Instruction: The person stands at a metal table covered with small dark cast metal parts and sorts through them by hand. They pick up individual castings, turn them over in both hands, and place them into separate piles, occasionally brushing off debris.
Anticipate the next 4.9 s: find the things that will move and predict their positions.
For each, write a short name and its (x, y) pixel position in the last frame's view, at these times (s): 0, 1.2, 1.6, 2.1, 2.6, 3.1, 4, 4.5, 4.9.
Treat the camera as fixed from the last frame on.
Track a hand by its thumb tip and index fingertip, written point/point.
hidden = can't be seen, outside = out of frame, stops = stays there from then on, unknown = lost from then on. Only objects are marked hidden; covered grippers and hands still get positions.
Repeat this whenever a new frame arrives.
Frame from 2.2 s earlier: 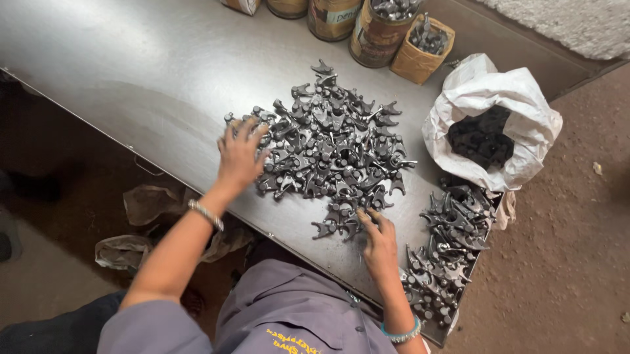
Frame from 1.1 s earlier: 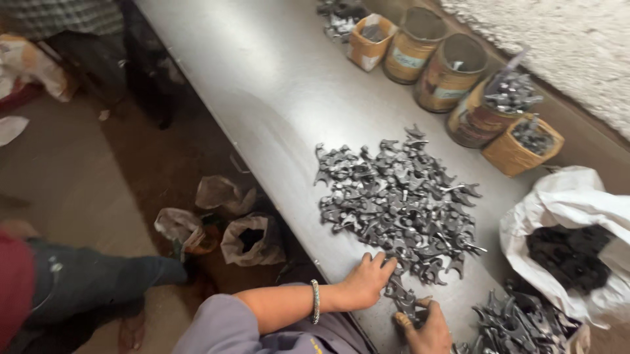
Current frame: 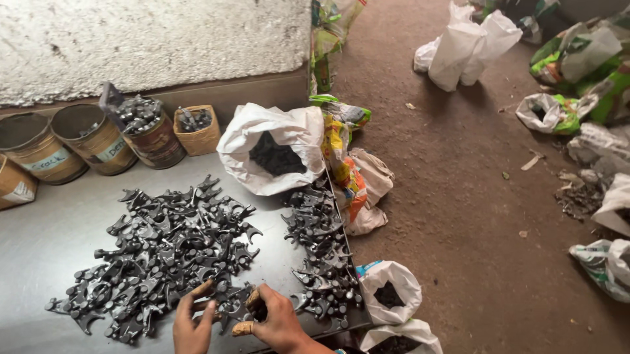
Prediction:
handful of dark metal fork castings: hidden (220, 290) (221, 293) (195, 309) (192, 316) (218, 318) (182, 330) (229, 306) (237, 305)
dark metal fork casting: hidden (244, 263) (233, 275) hidden hidden hidden hidden hidden hidden
dark metal fork casting: hidden hidden hidden (240, 299) (249, 280) hidden hidden hidden hidden
dark metal fork casting: hidden hidden hidden hidden hidden hidden (244, 287) (264, 287) (273, 289)
left hand: (214, 300)/(208, 280) (225, 270)/(226, 270) (217, 275)/(222, 277) (179, 294)/(195, 286) (159, 299)/(193, 291) (205, 293)/(220, 288) (211, 331)/(180, 311) (246, 317)/(223, 294) (258, 312)/(243, 296)
right hand: (234, 331)/(254, 304) (255, 247)/(248, 257) (245, 257)/(240, 263) (242, 311)/(243, 287) (254, 259)/(252, 275) (207, 296)/(206, 285) (239, 298)/(241, 278) (272, 285)/(267, 262) (279, 277)/(277, 274)

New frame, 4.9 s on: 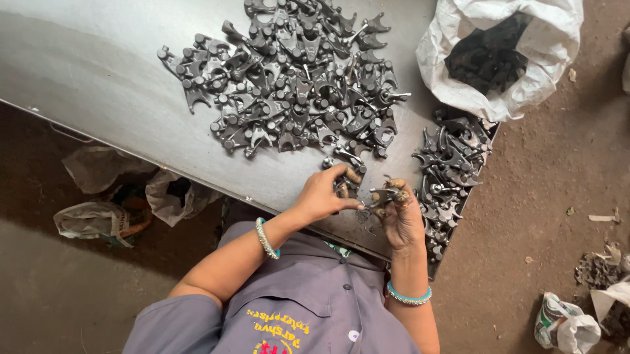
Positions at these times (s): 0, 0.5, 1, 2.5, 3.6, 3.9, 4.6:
handful of dark metal fork castings: (344, 185) (342, 202) (320, 169) (320, 198) (425, 129) hidden hidden
dark metal fork casting: (385, 197) (355, 196) hidden hidden hidden hidden hidden
left hand: (361, 207)/(352, 181) (337, 174)/(351, 190) (332, 172)/(330, 152) (320, 176)/(333, 183) (436, 108)/(435, 106) (453, 100)/(451, 61) (329, 167)/(345, 143)
right hand: (402, 194)/(394, 185) (367, 195)/(367, 183) (350, 186)/(361, 176) (387, 197)/(389, 197) (366, 186)/(371, 180) (341, 189)/(350, 173) (358, 210)/(368, 200)

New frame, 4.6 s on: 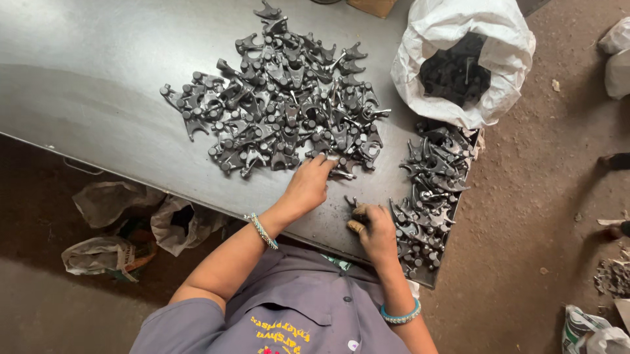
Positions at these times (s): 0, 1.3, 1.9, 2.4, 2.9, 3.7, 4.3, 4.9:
handful of dark metal fork castings: hidden (330, 206) (308, 178) (323, 185) (327, 201) (315, 211) (328, 213) (323, 202)
dark metal fork casting: (355, 208) (368, 207) hidden hidden hidden hidden hidden hidden
dark metal fork casting: hidden hidden (349, 195) (373, 200) (372, 203) hidden hidden hidden
left hand: (321, 184)/(335, 160) (343, 205)/(348, 199) (321, 188)/(311, 165) (332, 200)/(321, 171) (348, 198)/(345, 190) (322, 198)/(328, 197) (332, 197)/(342, 198) (317, 172)/(336, 182)
right hand: (352, 223)/(361, 213) (388, 210)/(379, 204) (333, 203)/(359, 180) (387, 205)/(379, 198) (394, 206)/(385, 203) (384, 200)/(388, 189) (386, 202)/(381, 187) (357, 192)/(362, 181)

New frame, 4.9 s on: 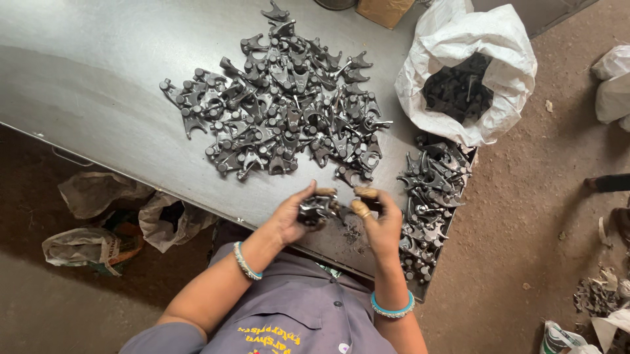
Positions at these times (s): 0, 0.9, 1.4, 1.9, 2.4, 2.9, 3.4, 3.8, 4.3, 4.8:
handful of dark metal fork castings: (317, 209) (313, 213) (321, 221) (353, 192) hidden hidden hidden hidden hidden hidden
handful of dark metal fork castings: hidden hidden hidden hidden hidden hidden (323, 205) (313, 196) (321, 184) (304, 181)
dark metal fork casting: hidden hidden hidden hidden (362, 190) (363, 210) hidden hidden hidden hidden
left hand: (313, 180)/(331, 191) (313, 187)/(326, 197) (325, 203)/(331, 205) (357, 169)/(371, 176) (431, 121)/(436, 108) (337, 197)/(359, 144) (334, 190)/(345, 181) (326, 184)/(332, 182) (327, 200)/(330, 163) (315, 191)/(324, 168)
right hand: (352, 203)/(358, 192) (377, 220)/(377, 200) (360, 231)/(373, 210) (375, 193)/(385, 185) (350, 197)/(365, 185) (372, 207)/(372, 204) (352, 222)/(353, 213) (368, 179)/(375, 172) (351, 179)/(368, 157) (359, 206)/(367, 191)

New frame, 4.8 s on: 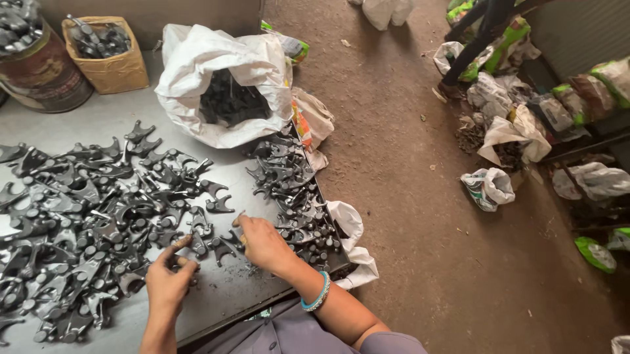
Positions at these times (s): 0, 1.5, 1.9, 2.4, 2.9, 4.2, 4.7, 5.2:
handful of dark metal fork castings: (179, 262) (199, 236) (214, 241) (205, 258) (210, 266) (207, 272) (182, 266) (206, 197)
left hand: (196, 260)/(189, 235) (217, 243)/(199, 211) (227, 248)/(215, 220) (206, 251)/(209, 237) (219, 248)/(224, 248) (195, 255)/(211, 247) (135, 241)/(182, 237) (163, 174)/(197, 185)
right hand: (241, 240)/(236, 223) (239, 292)/(228, 277) (241, 291)/(235, 268) (245, 242)/(245, 229) (251, 235)/(244, 229) (260, 235)/(252, 219) (215, 238)/(193, 225) (214, 247)/(200, 240)

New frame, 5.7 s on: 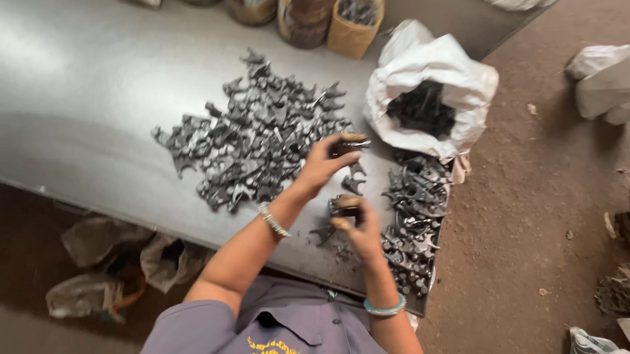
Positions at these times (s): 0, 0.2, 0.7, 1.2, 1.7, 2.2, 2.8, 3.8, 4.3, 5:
handful of dark metal fork castings: hidden hidden hidden hidden hidden (330, 203) (303, 224) (311, 227) (313, 234) (318, 239)
dark metal fork casting: hidden hidden hidden (308, 244) (308, 270) (308, 270) (308, 270) hidden hidden hidden
dark metal fork casting: hidden hidden hidden (336, 213) (345, 231) (366, 223) hidden hidden hidden hidden
dark metal fork casting: hidden hidden hidden hidden hidden hidden hidden (364, 226) (328, 228) hidden
left hand: (360, 155)/(364, 139) (325, 200)/(328, 187) (325, 217)/(328, 225) (317, 201)/(326, 214) (301, 191)/(308, 163) (328, 211)/(329, 189) (308, 208)/(310, 212) (321, 232)/(306, 215) (315, 215)/(319, 218) (326, 244)/(327, 225)
right hand: (331, 223)/(340, 206) (356, 235)/(366, 214) (353, 230)/(351, 218) (340, 234)/(344, 217) (341, 241)/(350, 232) (374, 222)/(373, 214) (330, 217)/(336, 200) (374, 229)/(373, 215) (335, 230)/(340, 221) (374, 233)/(367, 233)

